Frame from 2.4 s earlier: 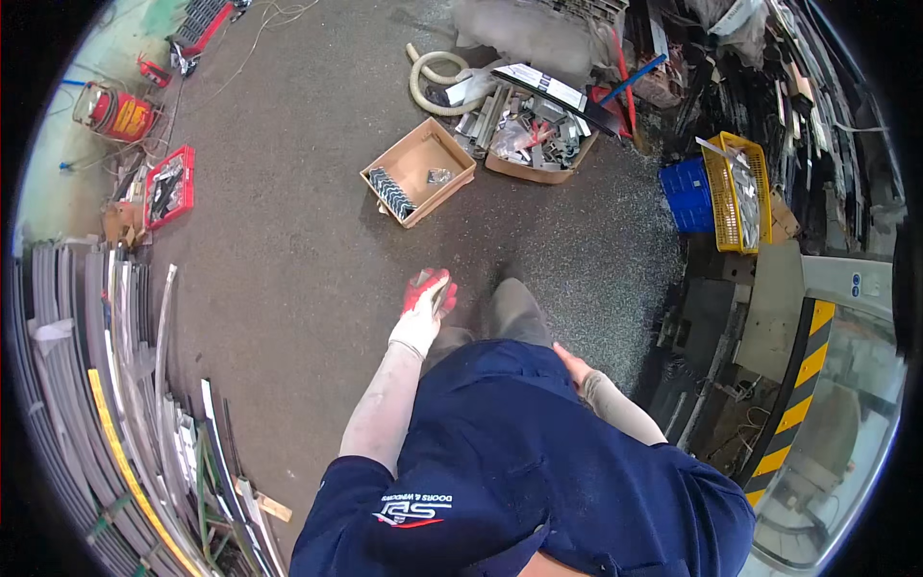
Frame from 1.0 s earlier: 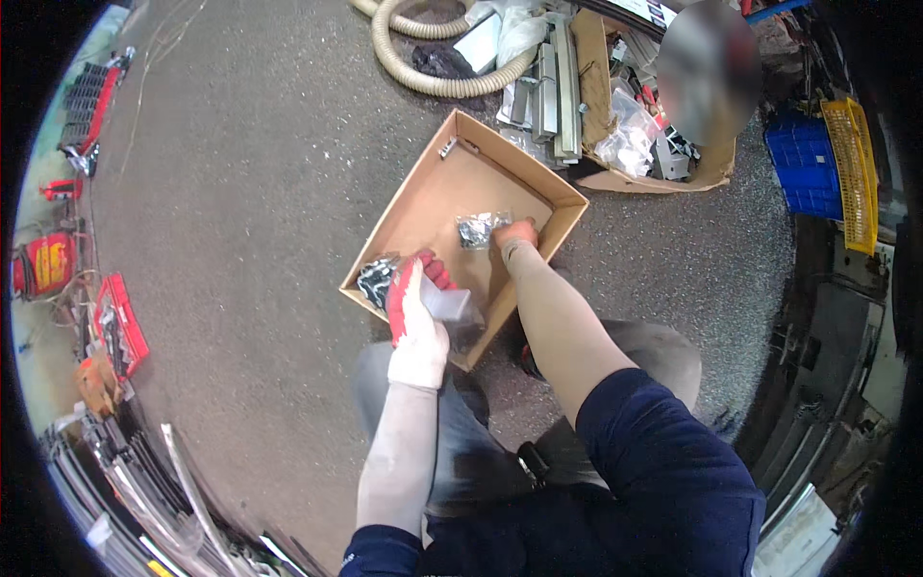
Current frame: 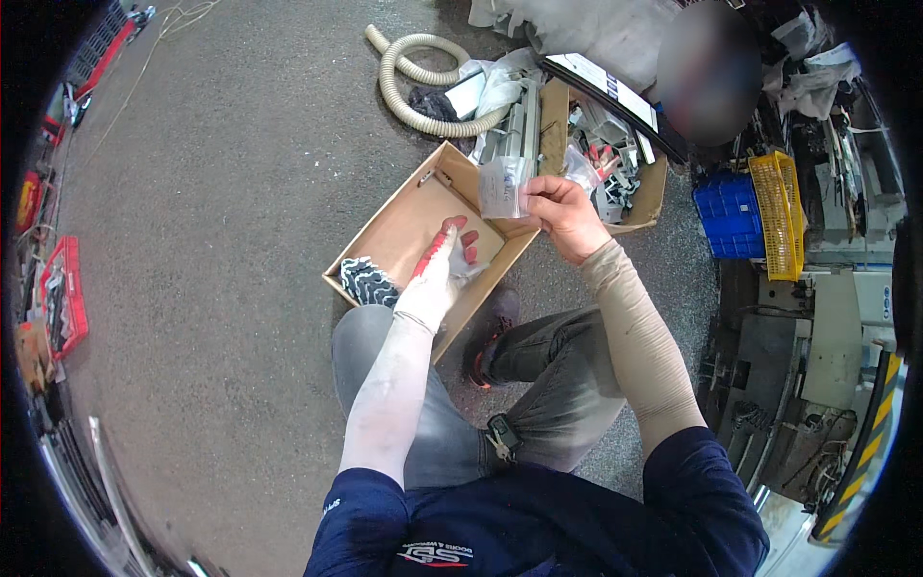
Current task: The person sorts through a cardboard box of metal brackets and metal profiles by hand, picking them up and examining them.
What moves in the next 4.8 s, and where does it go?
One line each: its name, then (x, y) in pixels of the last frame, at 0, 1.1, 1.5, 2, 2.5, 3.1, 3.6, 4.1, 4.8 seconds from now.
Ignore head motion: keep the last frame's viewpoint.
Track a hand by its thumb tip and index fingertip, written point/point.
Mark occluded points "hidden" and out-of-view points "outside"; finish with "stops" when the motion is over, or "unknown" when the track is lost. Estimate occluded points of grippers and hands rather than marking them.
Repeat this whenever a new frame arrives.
silver L-shaped metal bracket: (463, 264) (447, 263) (453, 262) (459, 269) (453, 271) (446, 264) (456, 269) (443, 277) (445, 264)
clear zip bag of small dark parts: (505, 189) (483, 217) (487, 216) (484, 223) (479, 220) (471, 216) (480, 216) (462, 245) (488, 259)
left hand: (443, 225)/(459, 222) (447, 231)/(442, 214) (450, 229)/(446, 212) (461, 233)/(455, 218) (449, 231)/(452, 223) (439, 234)/(439, 225) (449, 242)/(451, 234) (428, 262)/(425, 254) (429, 229)/(448, 224)
right hand: (527, 201)/(515, 193) (489, 230)/(473, 226) (482, 228)/(469, 205) (479, 240)/(465, 221) (481, 235)/(469, 227) (496, 226)/(492, 216) (502, 212)/(502, 204) (470, 235)/(476, 232) (466, 234)/(465, 231)

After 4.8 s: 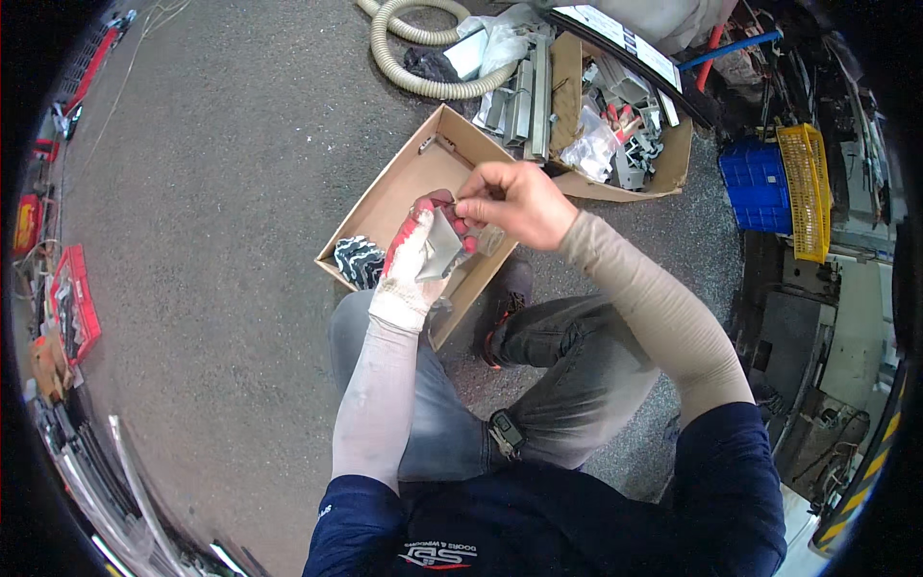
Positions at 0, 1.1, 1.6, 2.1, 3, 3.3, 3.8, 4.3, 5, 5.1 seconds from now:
silver L-shaped metal bracket: (441, 245) (440, 272) (444, 271) (450, 280) (464, 297) (463, 294) (457, 289) (458, 293) (434, 248) (440, 241)
left hand: (419, 207)/(444, 199) (426, 229)/(444, 220) (435, 227)/(448, 222) (451, 238)/(457, 229) (475, 255)/(475, 251) (468, 247)/(471, 244) (447, 235)/(468, 243) (453, 241)/(468, 237) (401, 213)/(435, 208) (402, 215)/(432, 201)
right hand: (461, 211)/(461, 207) (481, 236)/(467, 234) (472, 244)/(466, 237) (481, 248)/(480, 244) (488, 269)/(492, 261) (485, 264)/(488, 260) (480, 261)/(476, 256) (480, 259)/(479, 256) (512, 197)/(503, 188) (497, 206)/(488, 192)

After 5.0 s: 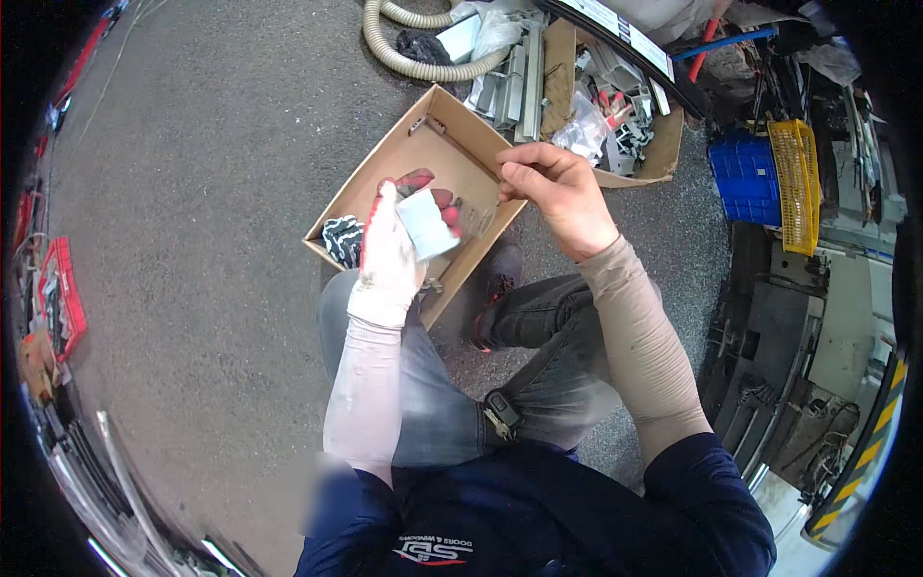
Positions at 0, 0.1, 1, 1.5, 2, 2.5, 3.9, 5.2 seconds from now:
silver L-shaped metal bracket: (425, 224) (432, 217) (438, 209) (437, 210) (448, 209) (453, 210) (437, 213) (393, 212)
left hand: (392, 188)/(427, 183) (393, 190)/(423, 177) (466, 225)/(435, 187) (445, 201)/(429, 182) (457, 221)/(437, 188) (458, 224)/(445, 190) (412, 196)/(410, 179) (394, 194)/(386, 185)
right hand: (506, 171)/(497, 163) (491, 180)/(482, 167) (451, 230)/(456, 220) (452, 224)/(455, 217) (455, 218)/(456, 216) (458, 220)/(459, 222) (436, 239)/(458, 195) (479, 222)/(480, 207)

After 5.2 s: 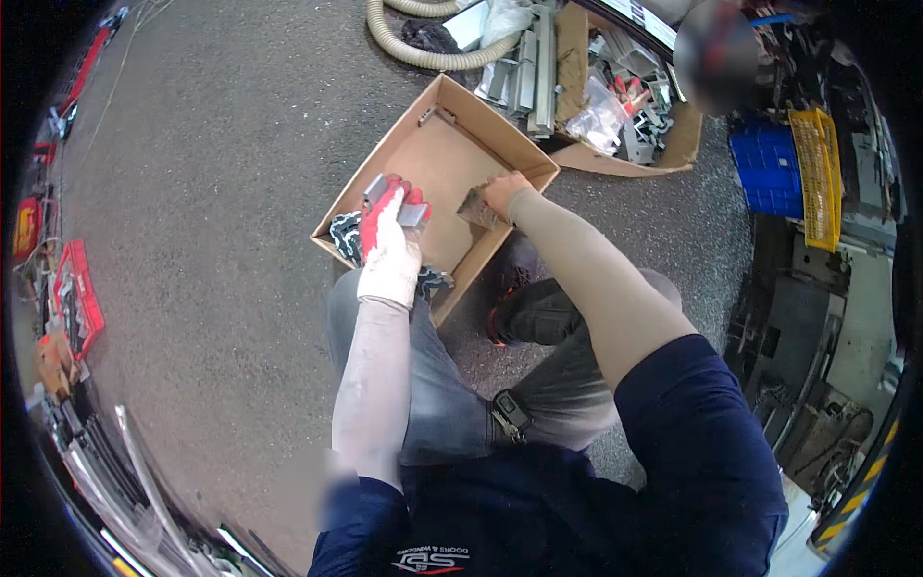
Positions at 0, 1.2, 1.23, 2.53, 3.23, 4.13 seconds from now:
silver L-shaped metal bracket: (399, 206) (422, 208) (424, 208) (433, 208) (436, 206) (408, 219)
clear zip bag of small dark parts: (480, 206) (478, 187) (481, 187) (477, 192) (483, 180) (482, 181)
left hand: (400, 188)/(392, 178) (442, 202)/(425, 181) (445, 203)/(426, 182) (447, 202)/(447, 184) (438, 207)/(435, 190) (404, 192)/(414, 179)
right hand: (493, 212)/(494, 196) (496, 188)/(471, 177) (494, 191)/(471, 181) (487, 203)/(473, 185) (499, 174)/(496, 164) (456, 230)/(446, 218)

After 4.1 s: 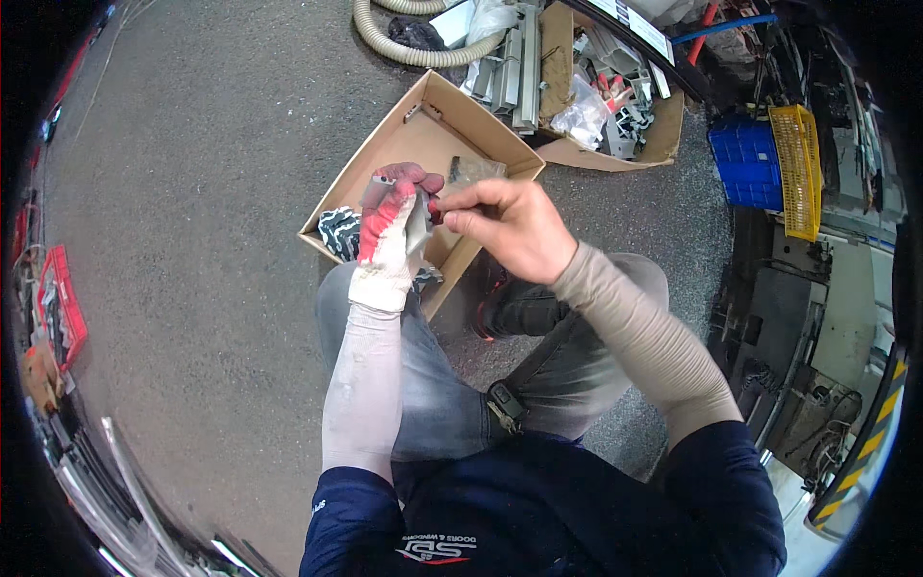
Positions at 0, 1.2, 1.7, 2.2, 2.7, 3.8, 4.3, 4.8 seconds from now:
silver L-shaped metal bracket: (407, 211) (429, 215) (433, 216) (433, 221) (436, 226) (431, 220) (426, 226) (410, 215)
left hand: (404, 183)/(411, 172) (440, 207)/(452, 198) (436, 205)/(449, 198) (444, 234)/(452, 209) (450, 238)/(456, 207) (434, 193)/(449, 193) (426, 199)/(437, 196) (408, 187)/(424, 184)
right hand: (456, 221)/(445, 210) (454, 254)/(440, 233) (455, 248)/(442, 229) (464, 250)/(454, 232) (467, 251)/(460, 234) (459, 228)/(453, 212) (450, 237)/(443, 223) (471, 192)/(469, 182)

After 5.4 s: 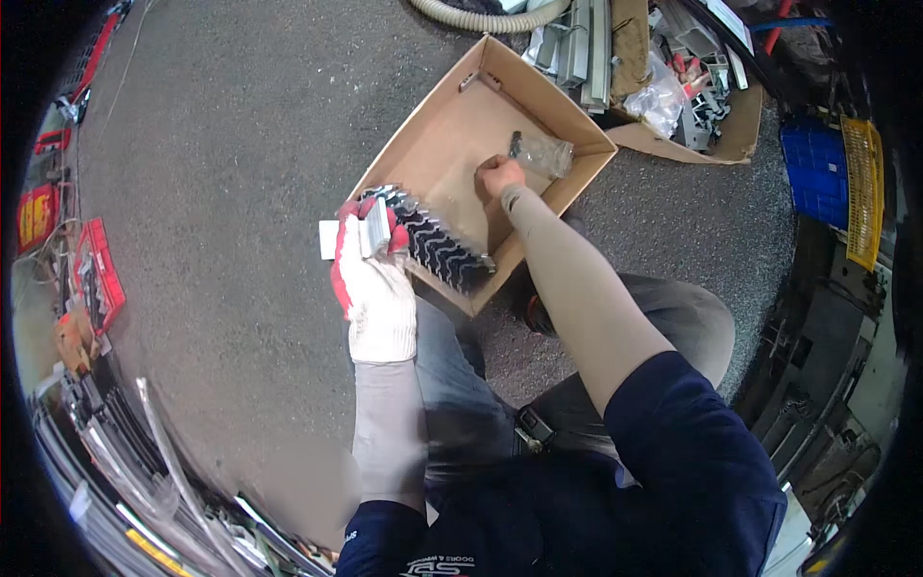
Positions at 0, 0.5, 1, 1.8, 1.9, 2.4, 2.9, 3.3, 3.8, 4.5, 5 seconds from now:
silver L-shaped metal bracket: (375, 228) (418, 169) (446, 171) (462, 173) (465, 172) (457, 212) (497, 166) hidden hidden hidden hidden
left hand: (352, 216)/(360, 203) (445, 176)/(408, 161) (463, 178)/(454, 139) (478, 172)/(476, 145) (477, 172)/(478, 146) (458, 202)/(453, 152) (459, 156)/(469, 133) unknown
right hand: (484, 172)/(483, 169) (527, 103)/(525, 98) (510, 187)/(508, 173) (517, 188)/(524, 175) (516, 189)/(521, 171) (511, 244)/(507, 173) (523, 268)/(551, 134) unknown

